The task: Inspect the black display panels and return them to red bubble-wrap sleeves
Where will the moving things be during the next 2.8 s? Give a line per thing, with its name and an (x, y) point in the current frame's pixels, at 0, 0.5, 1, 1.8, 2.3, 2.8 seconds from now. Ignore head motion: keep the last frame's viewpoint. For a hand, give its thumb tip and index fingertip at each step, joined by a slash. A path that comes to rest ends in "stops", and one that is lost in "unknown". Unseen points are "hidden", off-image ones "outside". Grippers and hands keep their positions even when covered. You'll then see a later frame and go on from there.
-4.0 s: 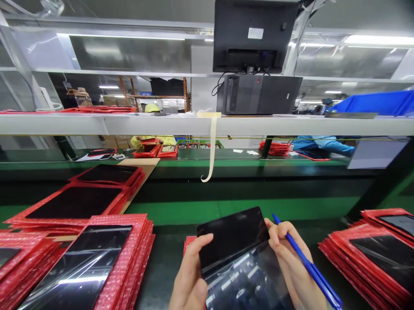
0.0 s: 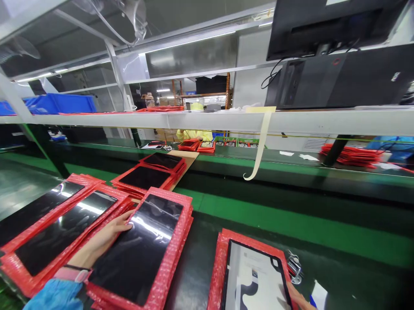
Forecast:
black display panel: (138, 247) (156, 232) stops
black display panel: (257, 282) (257, 282) outside outside (286, 284) (262, 241)
left hand: (137, 223)/(140, 213) (181, 238)/(180, 229) (225, 290)/(224, 270) (252, 277)/(243, 250) (247, 244)/(232, 216) (232, 227)/(215, 202)

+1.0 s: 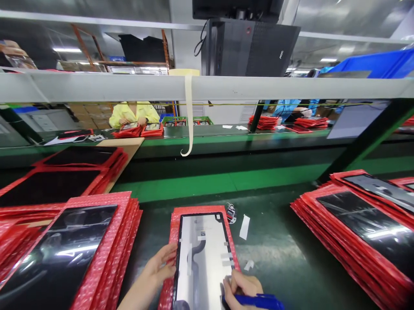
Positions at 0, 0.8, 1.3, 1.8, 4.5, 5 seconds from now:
blue pen: (256, 301) hidden hidden (279, 248) (238, 256) (282, 261)
black display panel: (202, 263) (212, 258) (202, 244) (187, 213) (184, 207) (176, 220)
left hand: (175, 261)/(175, 244) (194, 240)/(189, 220) (176, 220)/(167, 196) (162, 209)/(148, 188) (133, 193)/(136, 191) (123, 198)/(125, 194)

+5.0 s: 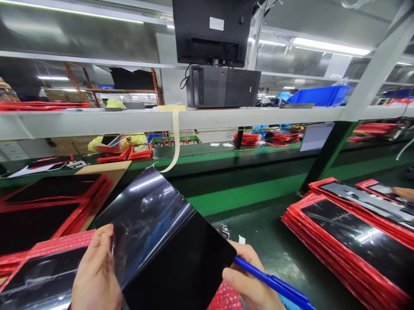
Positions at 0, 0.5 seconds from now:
black display panel: (168, 254) (168, 268)
left hand: (107, 236)/(110, 230) (121, 228)/(120, 222)
right hand: (226, 273)/(216, 260) (228, 269)/(216, 282)

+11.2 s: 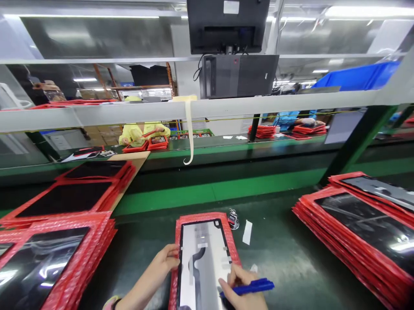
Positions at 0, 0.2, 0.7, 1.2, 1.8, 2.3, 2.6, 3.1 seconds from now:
blue pen: (249, 288) (249, 286) (253, 274) (284, 255) (270, 222) (256, 221) (266, 220) (263, 219)
black display panel: (205, 267) (204, 268) (209, 266) (210, 242) (198, 208) stops
left hand: (178, 261)/(181, 249) (179, 258)/(179, 246) (194, 256)/(193, 244) (196, 226)/(192, 207) (178, 201)/(171, 186) (178, 203)/(170, 193) (177, 205)/(174, 186) (180, 206)/(173, 191)
right hand: (220, 279)/(233, 291) (223, 280)/(236, 292) (229, 264)/(240, 281) (258, 231)/(252, 230) (238, 206)/(230, 203) (222, 207)/(227, 216) (234, 208)/(231, 205) (240, 193)/(233, 185)

